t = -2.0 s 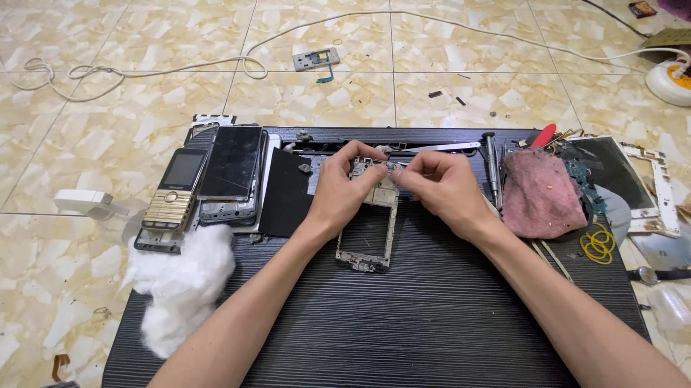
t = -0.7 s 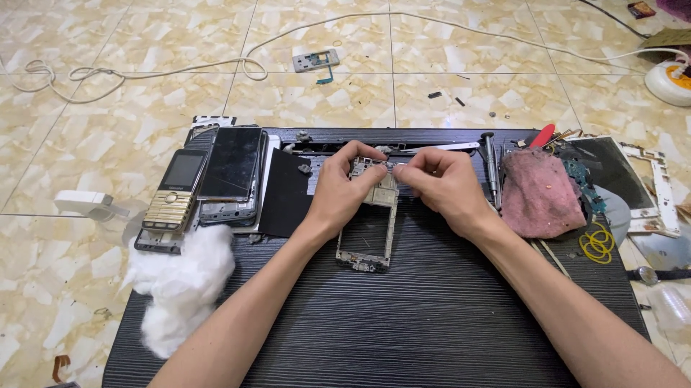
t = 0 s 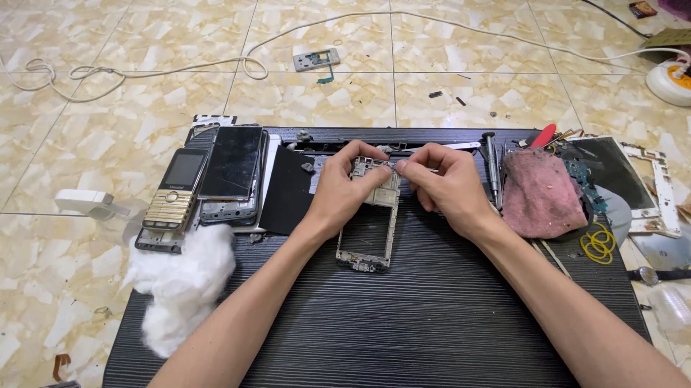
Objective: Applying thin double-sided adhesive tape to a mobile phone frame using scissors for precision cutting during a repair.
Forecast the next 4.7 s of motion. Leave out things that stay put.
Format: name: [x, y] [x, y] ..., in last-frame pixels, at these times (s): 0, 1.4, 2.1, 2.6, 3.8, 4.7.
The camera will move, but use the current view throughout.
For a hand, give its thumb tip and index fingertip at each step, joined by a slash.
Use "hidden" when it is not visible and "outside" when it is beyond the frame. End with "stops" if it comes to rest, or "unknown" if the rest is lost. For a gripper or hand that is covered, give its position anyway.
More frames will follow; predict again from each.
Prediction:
left hand: [386, 173]/[387, 160] [388, 183]/[388, 168] [399, 177]/[388, 168] [400, 180]/[388, 171] [395, 173]/[386, 164] [384, 175]/[387, 164]
right hand: [402, 166]/[405, 174] [406, 171]/[407, 162] [406, 169]/[406, 161] [407, 167]/[407, 160] [403, 170]/[400, 164] [404, 173]/[408, 162]

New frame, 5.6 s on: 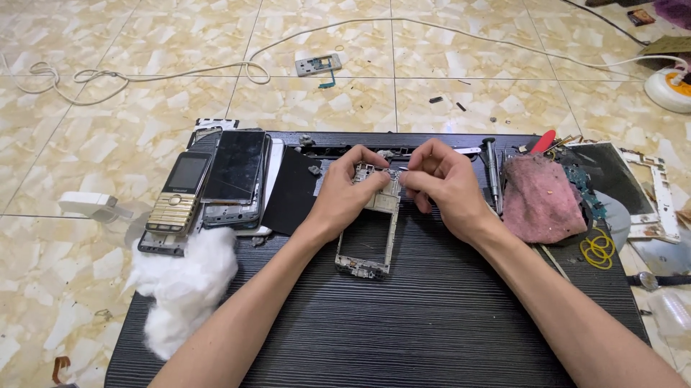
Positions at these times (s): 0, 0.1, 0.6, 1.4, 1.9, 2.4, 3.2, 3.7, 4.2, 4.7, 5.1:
right hand: [402, 178]/[411, 168] [401, 181]/[409, 170] [411, 166]/[420, 158] [404, 167]/[398, 160] [407, 178]/[405, 172] [409, 180]/[407, 174] [408, 177]/[408, 170] stops

